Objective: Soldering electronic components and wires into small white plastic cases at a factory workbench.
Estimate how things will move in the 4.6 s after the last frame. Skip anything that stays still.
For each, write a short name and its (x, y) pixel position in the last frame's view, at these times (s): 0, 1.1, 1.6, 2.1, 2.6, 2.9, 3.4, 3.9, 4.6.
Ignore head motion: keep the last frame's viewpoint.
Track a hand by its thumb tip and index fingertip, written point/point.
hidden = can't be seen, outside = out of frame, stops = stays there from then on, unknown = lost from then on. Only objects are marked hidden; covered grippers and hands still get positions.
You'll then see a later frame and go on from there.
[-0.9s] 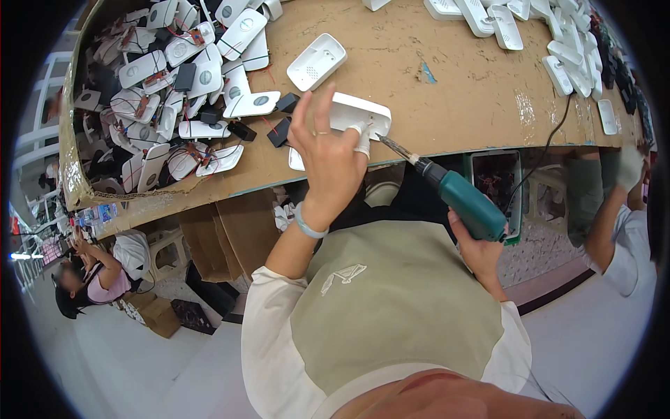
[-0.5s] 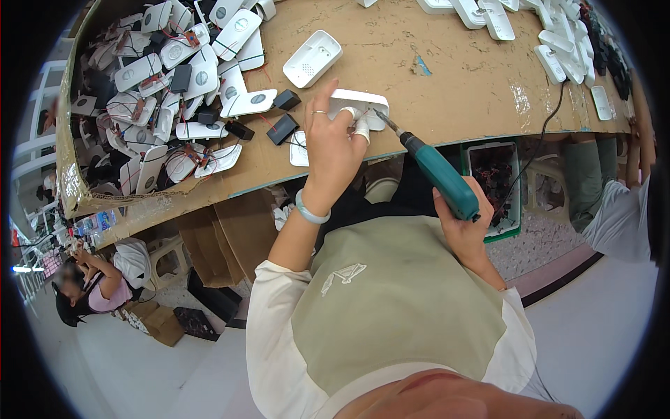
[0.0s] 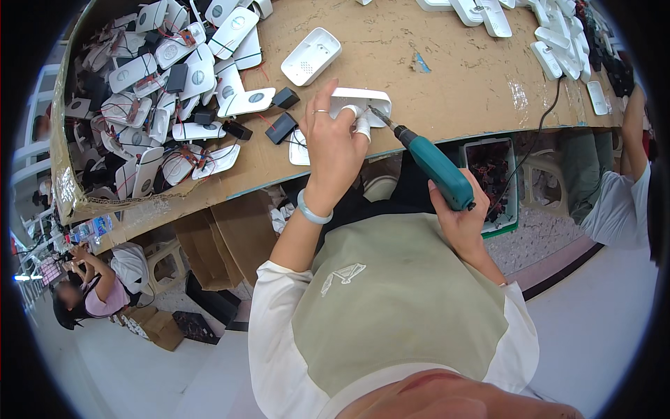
teal soldering gun: (434, 167) (450, 173) (472, 176) (459, 177) (451, 166) (445, 160) (440, 157) (440, 157) (483, 163)
left hand: (357, 123)/(352, 116) (356, 125)/(353, 117) (356, 140)/(341, 118) (348, 135)/(355, 117) (363, 121)/(364, 120) (368, 118)/(368, 109) (369, 112)/(368, 104) (369, 112)/(368, 104) (357, 114)/(357, 98)
right hand: (435, 186)/(442, 172) (444, 192)/(453, 182) (456, 193)/(465, 185) (448, 195)/(456, 190) (447, 184)/(456, 176) (442, 178)/(453, 165) (440, 176)/(449, 162) (441, 176)/(450, 165) (468, 182)/(474, 174)

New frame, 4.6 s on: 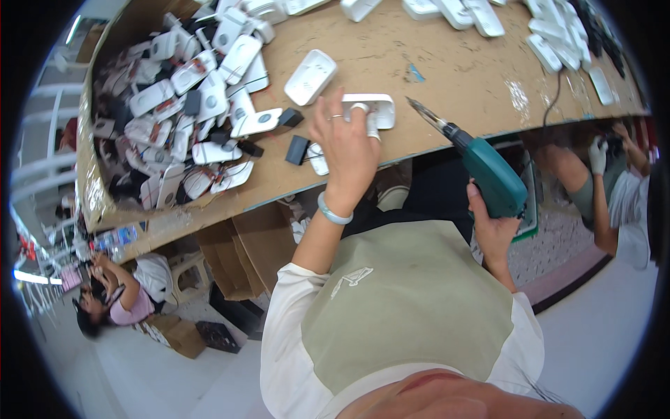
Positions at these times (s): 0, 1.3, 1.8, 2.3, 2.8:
teal soldering gun: (486, 167) (430, 154) (426, 150) (424, 152) (431, 155)
white plastic case with wires: (362, 111) (340, 120) stops
left hand: (362, 127)/(360, 112) (340, 132)/(335, 131) (340, 129)/(341, 126) stops
right hand: (472, 187)/(478, 178) (431, 172)/(438, 162) (428, 167)/(432, 156) (427, 169)/(432, 156) (432, 174)/(439, 163)

